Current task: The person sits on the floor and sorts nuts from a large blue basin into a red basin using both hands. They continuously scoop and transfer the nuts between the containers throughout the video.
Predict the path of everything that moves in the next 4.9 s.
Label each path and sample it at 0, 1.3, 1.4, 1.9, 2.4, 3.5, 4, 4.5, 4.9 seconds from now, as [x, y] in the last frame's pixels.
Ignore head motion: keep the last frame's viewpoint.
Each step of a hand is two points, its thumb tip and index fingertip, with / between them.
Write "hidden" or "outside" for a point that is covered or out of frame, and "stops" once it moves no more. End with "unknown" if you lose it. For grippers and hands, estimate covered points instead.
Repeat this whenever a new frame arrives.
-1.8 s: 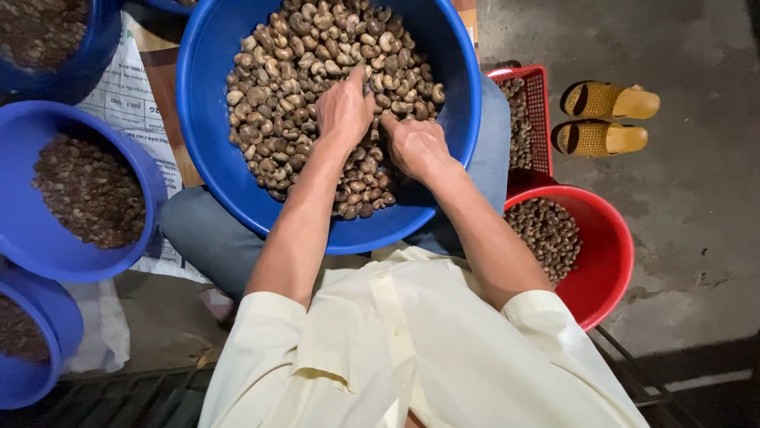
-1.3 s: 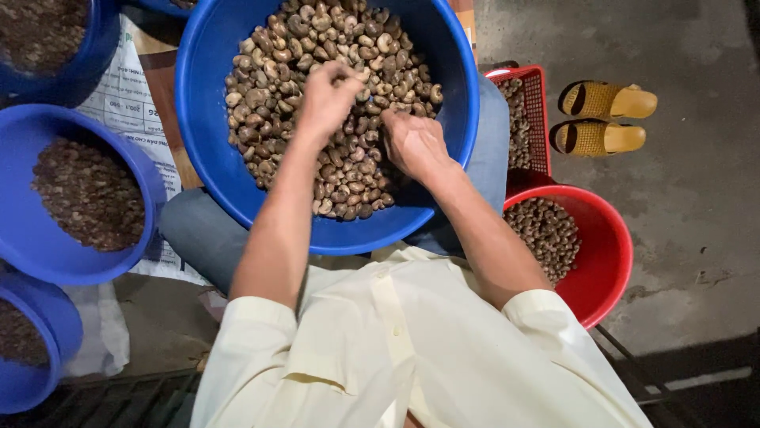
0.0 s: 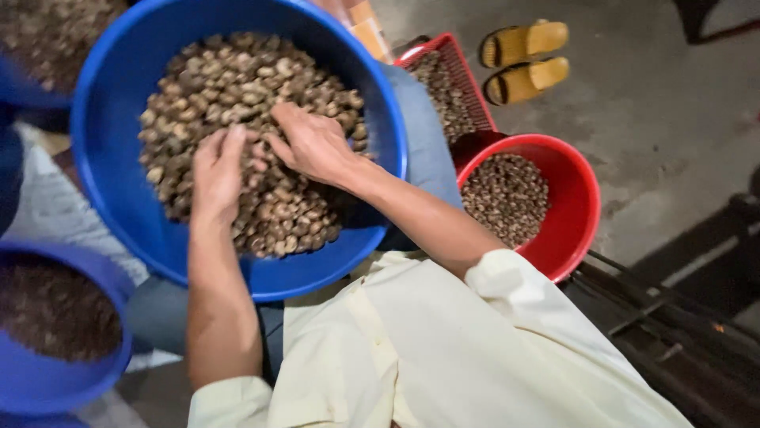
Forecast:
handful of cashew nuts: hidden hidden hidden [330, 106] [324, 122] [314, 121] [289, 98] [304, 126] [299, 119]
left hand: [236, 131]/[250, 138] [264, 146]/[263, 139] [267, 149]/[266, 141] [278, 157]/[262, 132] [275, 162]/[258, 130] [255, 162]/[254, 140] [257, 155]/[254, 138] [262, 156]/[254, 142] [260, 150]/[256, 138]
right hand: [273, 139]/[278, 120] [341, 107]/[338, 98] [342, 104]/[337, 91] [329, 103]/[317, 94] [309, 122]/[298, 106] [299, 124]/[306, 115] [291, 79]/[261, 69] [292, 127]/[281, 112] [269, 122]/[282, 115]

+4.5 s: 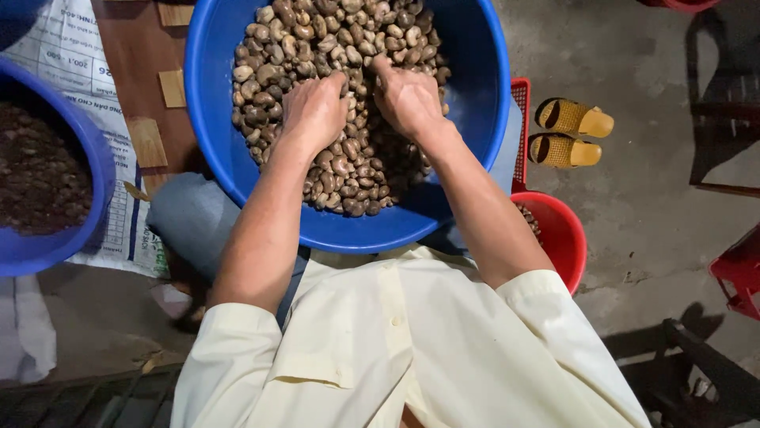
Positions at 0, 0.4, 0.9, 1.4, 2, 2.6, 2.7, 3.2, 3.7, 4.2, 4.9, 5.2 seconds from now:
large blue basin of nuts: [347, 101] [347, 101] [347, 101] [347, 101] [347, 101] [347, 101] [347, 101] [347, 101] [347, 101] [347, 101] [366, 71] [355, 61]
handful of cashew nuts: [397, 95] [404, 87] [484, 70] [457, 76] [405, 85] [371, 111] [356, 109] [418, 109] [555, 189] [534, 224] hidden hidden
left hand: [343, 106]/[340, 88] [341, 99]/[341, 86] [372, 72]/[373, 52] [382, 73]/[378, 67] [333, 92]/[337, 75] [329, 82]/[330, 66] [350, 89]/[348, 76] [325, 109]/[324, 98] [362, 230]/[358, 205] [369, 234]/[364, 201] [381, 220]/[368, 169] [379, 220]/[366, 171]
right hand: [384, 91]/[383, 73] [379, 76]/[387, 75] [509, 30]/[488, 47] [447, 50]/[437, 52] [391, 65]/[395, 59] [367, 80]/[352, 89] [360, 78]/[339, 84] [433, 66]/[405, 86] [576, 173]/[563, 187] [546, 203]/[551, 213] [479, 95]/[512, 76] [460, 88]/[471, 73]

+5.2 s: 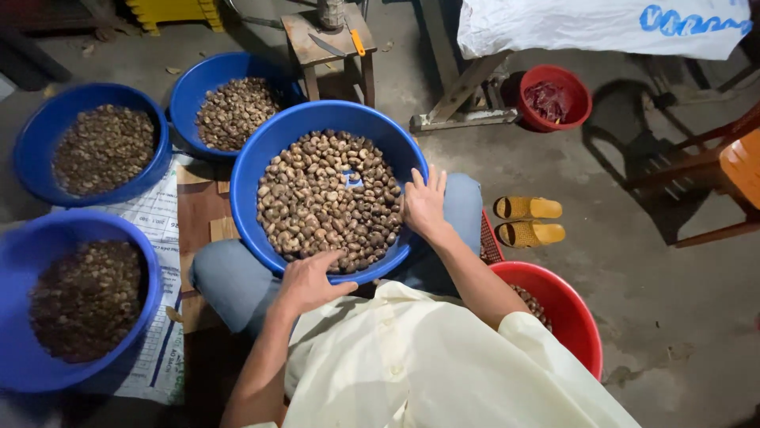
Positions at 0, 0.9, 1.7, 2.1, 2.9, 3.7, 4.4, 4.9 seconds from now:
large blue basin of nuts: [329, 191] [324, 203] [335, 221] stops
left hand: [354, 289]/[343, 257] [392, 276]/[387, 277] [323, 221]/[319, 215] [325, 223]/[325, 219] [311, 218]/[313, 205] [315, 221]/[313, 217] [316, 218]/[314, 206] [320, 213]/[320, 201]
right hand: [404, 198]/[409, 188] [388, 167]/[390, 142] [335, 225]/[338, 201] [349, 235]/[350, 221] [337, 199]/[343, 192] [338, 228]/[342, 198] [339, 186]/[333, 178] [357, 173]/[357, 172]

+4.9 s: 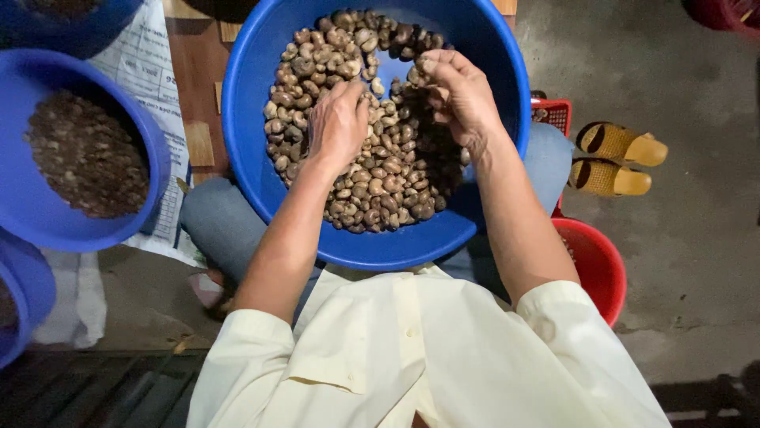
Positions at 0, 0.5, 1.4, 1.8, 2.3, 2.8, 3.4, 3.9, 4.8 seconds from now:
handful of cashew nuts: [435, 88] [468, 92] [467, 104] [444, 123] [437, 118] [432, 118] [425, 112] [433, 91] [445, 102]
left hand: [360, 103]/[363, 85] [377, 77]/[378, 58] [394, 102]/[401, 88] [348, 97]/[352, 86] [369, 104]/[370, 93] [373, 97]/[374, 94] [379, 100]/[371, 97] [366, 98]/[365, 90] [374, 97]/[377, 95]
right hand: [428, 63]/[428, 58] [495, 62]/[472, 69] [484, 69]/[470, 61] [429, 113]/[438, 109] [420, 118]/[430, 115] [412, 99]/[414, 109] [413, 111]/[406, 92] [441, 67]/[422, 66] [424, 81]/[427, 85]

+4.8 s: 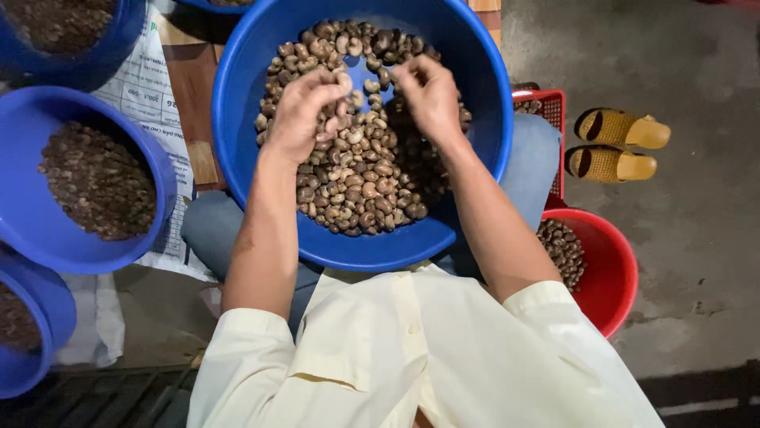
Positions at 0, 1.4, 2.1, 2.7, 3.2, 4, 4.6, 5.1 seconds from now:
handful of cashew nuts: [418, 93] [409, 85] [402, 108] [426, 99] [412, 95] [390, 74] [364, 136] [503, 162]
left hand: [344, 88]/[347, 87] [336, 111]/[347, 98] [357, 115]/[355, 106] [358, 86]/[358, 92] [314, 52]/[334, 59] [332, 64]/[341, 66] [353, 94]/[360, 93] [337, 143]/[341, 139]
right hand: [396, 72]/[400, 77] [394, 56]/[400, 77] [382, 112]/[387, 99] [414, 87]/[409, 74] [394, 87]/[398, 84] [371, 67]/[380, 53] [365, 87]/[346, 106] [524, 121]/[496, 133]

